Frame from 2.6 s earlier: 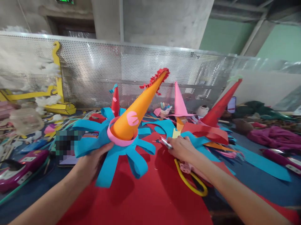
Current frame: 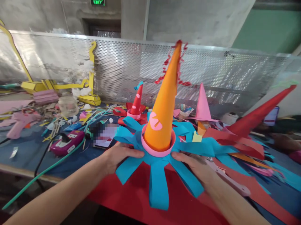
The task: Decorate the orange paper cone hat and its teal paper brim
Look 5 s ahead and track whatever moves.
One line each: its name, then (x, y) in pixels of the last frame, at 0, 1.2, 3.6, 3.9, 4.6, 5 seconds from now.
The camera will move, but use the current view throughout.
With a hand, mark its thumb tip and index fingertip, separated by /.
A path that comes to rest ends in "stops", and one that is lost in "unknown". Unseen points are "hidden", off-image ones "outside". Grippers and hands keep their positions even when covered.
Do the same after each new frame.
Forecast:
orange paper cone hat with teal looped brim: (159, 131) hidden (158, 141) (157, 142) (155, 145) (156, 145)
left hand: (149, 155)/(149, 143) (128, 156)/(128, 151) (142, 156)/(141, 162) (148, 167)/(147, 175) (164, 182)/(167, 183) (164, 192)/(167, 184)

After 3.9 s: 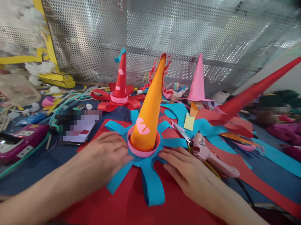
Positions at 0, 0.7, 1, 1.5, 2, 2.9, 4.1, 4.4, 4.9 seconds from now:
orange paper cone hat with teal looped brim: (145, 131) (144, 134) (144, 134) (144, 134) (134, 135) (137, 137) (140, 137) (138, 134) (133, 156)
left hand: (132, 166)/(132, 172) (152, 178)/(157, 175) (152, 189)/(157, 177) (159, 211)/(159, 176) (131, 160)/(124, 143) (139, 160)/(125, 120) (142, 152)/(126, 116) (138, 148)/(133, 111) (125, 172)/(146, 141)
right hand: (168, 162)/(159, 159) (168, 169)/(157, 174) (161, 162)/(160, 164) (176, 150)/(169, 153) (177, 149)/(169, 142) (158, 161)/(157, 160) (168, 150)/(158, 152) (194, 131)/(182, 126) (196, 153)/(182, 138)

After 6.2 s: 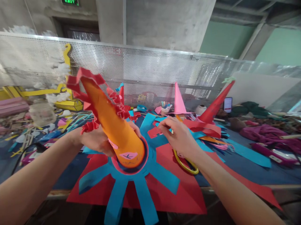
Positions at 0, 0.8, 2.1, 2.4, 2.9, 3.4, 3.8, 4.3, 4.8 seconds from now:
orange paper cone hat with teal looped brim: (125, 142) (124, 142) (136, 140) (139, 142) (144, 150) (140, 150) (139, 147) (138, 149) (139, 146)
left hand: (120, 159)/(141, 137) (119, 160)/(138, 138) (129, 148)/(142, 134) (133, 153)/(145, 137) (137, 159)/(148, 141) (134, 159)/(145, 142) (133, 156)/(145, 135) (142, 132)/(143, 121) (143, 128)/(145, 120)

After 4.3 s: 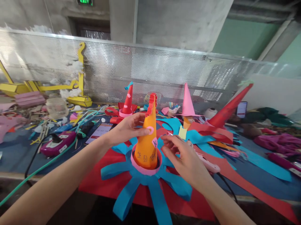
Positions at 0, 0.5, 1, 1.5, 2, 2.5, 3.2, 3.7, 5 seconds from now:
orange paper cone hat with teal looped brim: (147, 148) (148, 145) (148, 144) (147, 139) (150, 140) (151, 137) (143, 143) (148, 142) (147, 141)
left hand: (152, 131)/(153, 121) (153, 128)/(155, 120) (152, 139)/(156, 120) (150, 134)/(153, 117) (147, 139)/(162, 120) (149, 130)/(149, 113) (150, 141)/(153, 127) (150, 141)/(155, 125) (149, 143)/(154, 128)
right hand: (164, 146)/(160, 143) (155, 148)/(156, 131) (152, 148)/(152, 128) (165, 144)/(167, 120) (155, 151)/(156, 120) (167, 139)/(164, 124) (150, 141)/(152, 137) (152, 137)/(154, 134) (150, 137)/(154, 135)

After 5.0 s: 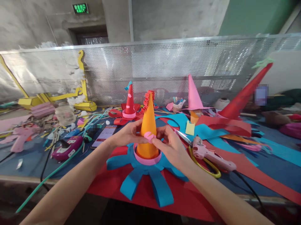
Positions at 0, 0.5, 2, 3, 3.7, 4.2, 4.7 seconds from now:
left hand: (151, 143)/(155, 126) (151, 143)/(154, 129) (152, 141)/(144, 120) (157, 142)/(153, 124) (158, 142)/(154, 125) stops
right hand: (151, 136)/(156, 135) (151, 135)/(158, 134) (201, 185)/(196, 184) (167, 135)/(167, 141) (157, 139)/(158, 140) (161, 134)/(161, 140) (161, 136)/(159, 138)

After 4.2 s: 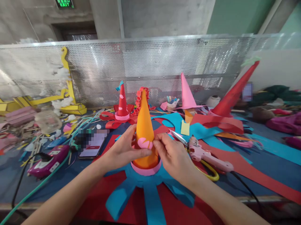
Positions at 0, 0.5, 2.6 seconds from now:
orange paper cone hat with teal looped brim: (145, 150) (146, 150) (144, 132)
left hand: (153, 152)/(148, 130) (155, 150)/(150, 129) (141, 133)/(148, 115)

